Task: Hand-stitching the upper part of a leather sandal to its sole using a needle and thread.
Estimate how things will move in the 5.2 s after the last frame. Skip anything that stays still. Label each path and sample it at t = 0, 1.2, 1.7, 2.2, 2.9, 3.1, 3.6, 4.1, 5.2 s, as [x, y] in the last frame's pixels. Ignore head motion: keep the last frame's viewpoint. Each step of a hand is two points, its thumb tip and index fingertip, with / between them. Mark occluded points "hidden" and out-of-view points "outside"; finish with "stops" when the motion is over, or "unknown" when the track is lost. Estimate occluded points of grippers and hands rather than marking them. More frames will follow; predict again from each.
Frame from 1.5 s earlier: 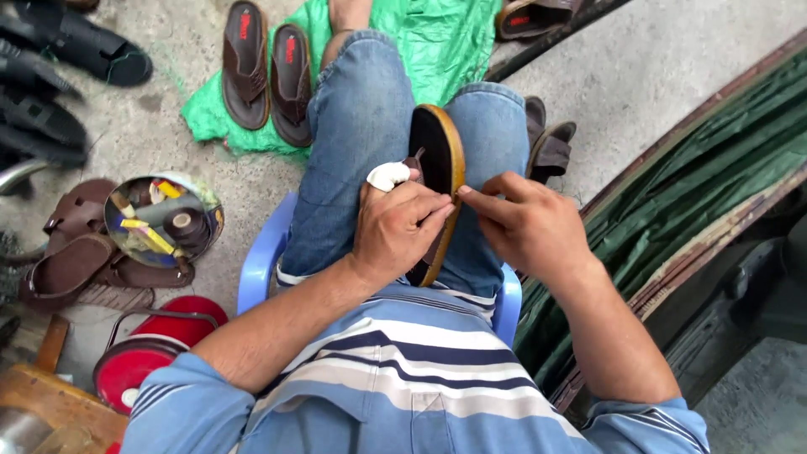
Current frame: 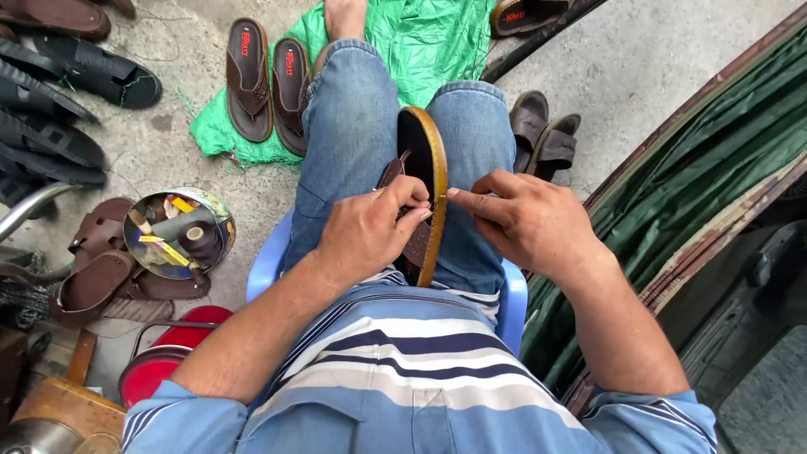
brass-handled stitching awl: [448, 197] hidden [492, 213] [489, 184] [484, 190] [492, 196] [507, 186] [446, 195] [443, 187]
thin stitching thread: [431, 204] hidden hidden [414, 178] [429, 197] [425, 199] stops
left hand: [422, 215]/[423, 197] [425, 205]/[438, 185] [426, 221]/[441, 182] [403, 206]/[404, 176] [386, 251]/[404, 247] [433, 228]/[423, 183] [403, 191]/[416, 183] [411, 196]/[405, 176] [385, 187]/[380, 190]
right hand: [478, 219]/[453, 199] [476, 217]/[457, 194] [471, 214]/[466, 213] [460, 190]/[458, 182] [450, 192]/[450, 184] [454, 200]/[451, 191] [480, 198]/[471, 174] [475, 212]/[452, 197] [466, 209]/[448, 191]

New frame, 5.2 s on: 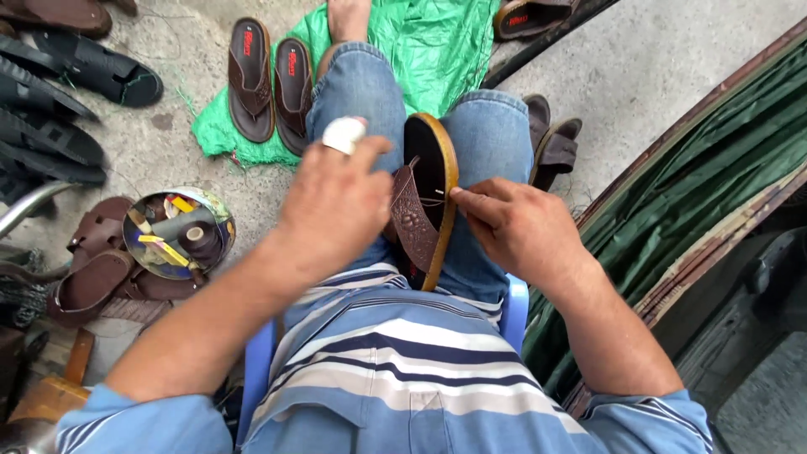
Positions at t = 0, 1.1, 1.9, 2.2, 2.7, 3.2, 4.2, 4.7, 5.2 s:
brass-handled stitching awl: [448, 193] [504, 203] hidden hidden [497, 205] [515, 192] [464, 188] [446, 187] [478, 193]
thin stitching thread: [429, 201] hidden [459, 186] [426, 200] hidden hidden hidden hidden hidden
left hand: [390, 193]/[385, 195] [433, 206]/[458, 167] [398, 186]/[404, 156] [393, 227]/[376, 229] [430, 227]/[429, 183] [407, 192]/[410, 195] [442, 204]/[440, 199] [417, 208]/[415, 206] [425, 197]/[451, 167]
right hand: [471, 216]/[454, 197] [466, 217]/[465, 203] [606, 148]/[601, 131] [640, 176]/[625, 149] [458, 200]/[458, 190] [484, 207]/[478, 167] [477, 210]/[453, 190] [469, 213]/[452, 193] [468, 216]/[452, 193]

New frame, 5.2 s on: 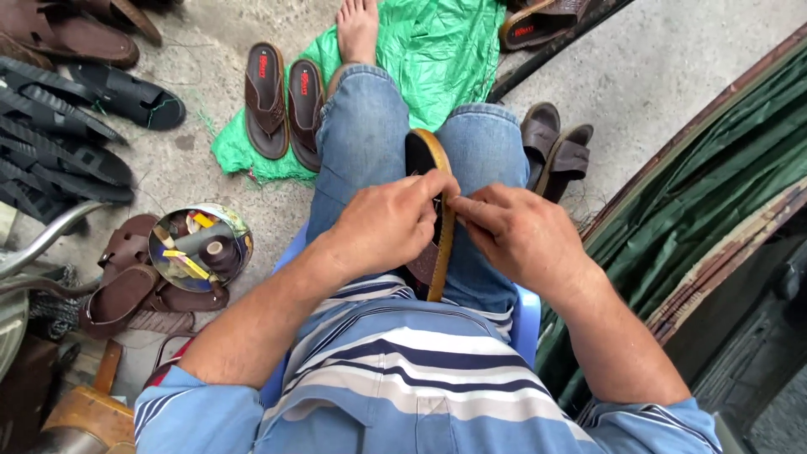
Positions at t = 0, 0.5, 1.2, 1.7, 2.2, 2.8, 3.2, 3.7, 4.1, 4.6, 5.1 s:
brass-handled stitching awl: [477, 203] [509, 208] [500, 213] [462, 203] [473, 196] [498, 208] [480, 202] [452, 193] [449, 192] [446, 191] hidden
thin stitching thread: hidden [462, 200] [433, 210] [425, 201] [437, 204] [431, 202] [385, 143] [399, 164] [411, 181] [427, 205] hidden
left hand: [427, 208]/[451, 178] [429, 211]/[455, 183] [405, 237]/[418, 182] [417, 202]/[418, 172] [417, 241]/[417, 244] [413, 207]/[433, 189] [313, 150]/[307, 141] [433, 211]/[434, 197] [443, 207]/[442, 202] [407, 216]/[405, 214] [428, 204]/[455, 169]
right hand: [469, 225]/[452, 203] [468, 212]/[464, 198] [456, 223]/[460, 218] [440, 203]/[437, 188] [499, 192]/[486, 167] [466, 207]/[465, 202] [515, 193]/[492, 167] [484, 209]/[455, 193] [482, 207]/[455, 195] [473, 212]/[453, 195] [471, 215]/[451, 193]

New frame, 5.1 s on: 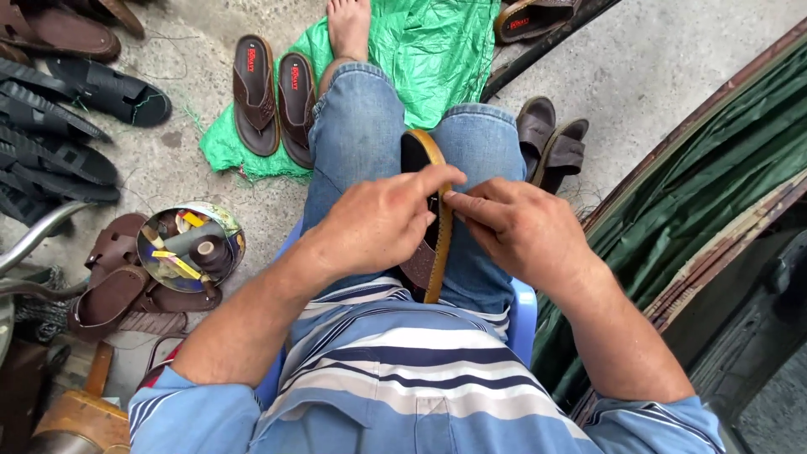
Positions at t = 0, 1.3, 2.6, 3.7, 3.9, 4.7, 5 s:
brass-handled stitching awl: hidden [717, 125] [466, 198] [440, 191] [446, 188] [501, 197] [516, 196]
left hand: [426, 211]/[455, 175] [409, 227]/[409, 210] [185, 118]/[156, 88] [438, 209]/[440, 203] [406, 220]/[405, 217] [432, 189]/[461, 169] [429, 212]/[456, 173]
right hand: [470, 221]/[450, 199] [695, 99]/[681, 75] [495, 217]/[468, 189] [466, 205]/[450, 193] [470, 208]/[453, 193] [511, 214]/[493, 184] [474, 201]/[474, 182]

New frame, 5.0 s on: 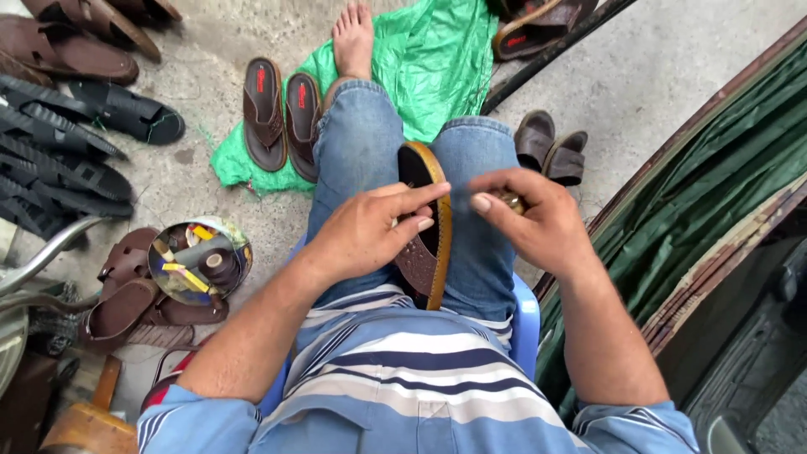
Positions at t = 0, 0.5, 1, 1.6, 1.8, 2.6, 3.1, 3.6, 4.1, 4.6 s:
brown leather sandal with tan sole edge: [425, 227] [427, 228] [427, 230] [422, 227] [422, 227] [422, 227] [423, 233] [419, 223] [444, 217] [439, 191]
brass-handled stitching awl: [509, 202] [581, 182] [508, 202] [699, 154] [776, 134] [493, 193] [489, 212] [471, 268] [493, 261] [492, 224]
thin stitching thread: hidden [483, 203] [455, 201] [423, 198] [470, 193] [428, 205] hidden hidden hidden hidden
left hand: [427, 219]/[452, 181] [431, 224]/[448, 185] [429, 225]/[447, 184] [411, 212]/[414, 166] [404, 196]/[410, 181] [380, 228]/[394, 230] [426, 217]/[427, 195] [422, 274]/[419, 229] [444, 259]/[448, 222] [446, 247]/[446, 210]
right hand: [470, 208]/[470, 189] [538, 165]/[534, 173] [475, 202]/[477, 183] [447, 199]/[442, 167] [790, 92]/outside [464, 194]/[465, 187] [455, 206]/[453, 199] [436, 257]/[445, 238] [455, 252]/[466, 231] [457, 226]/[464, 198]

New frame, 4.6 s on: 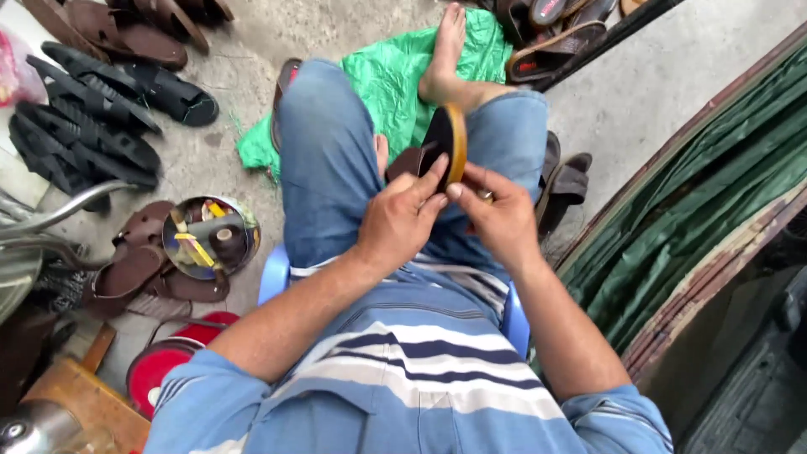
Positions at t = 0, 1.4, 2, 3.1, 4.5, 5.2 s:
brown leather sandal with tan sole edge: [438, 158] [438, 154] [441, 139] [441, 149] [430, 152] [436, 160]
brass-handled stitching awl: [484, 194] [455, 161] [453, 148] hidden hidden [499, 165]
left hand: [440, 211]/[442, 173] [444, 174]/[440, 167] [450, 160]/[450, 156] [445, 140]/[466, 127] [418, 173]/[426, 175] [429, 159]/[442, 145]
right hand: [452, 193]/[461, 171] [479, 182]/[458, 161] [471, 165]/[460, 149] [513, 153]/[511, 158] [523, 115]/[521, 107] [469, 166]/[465, 163]

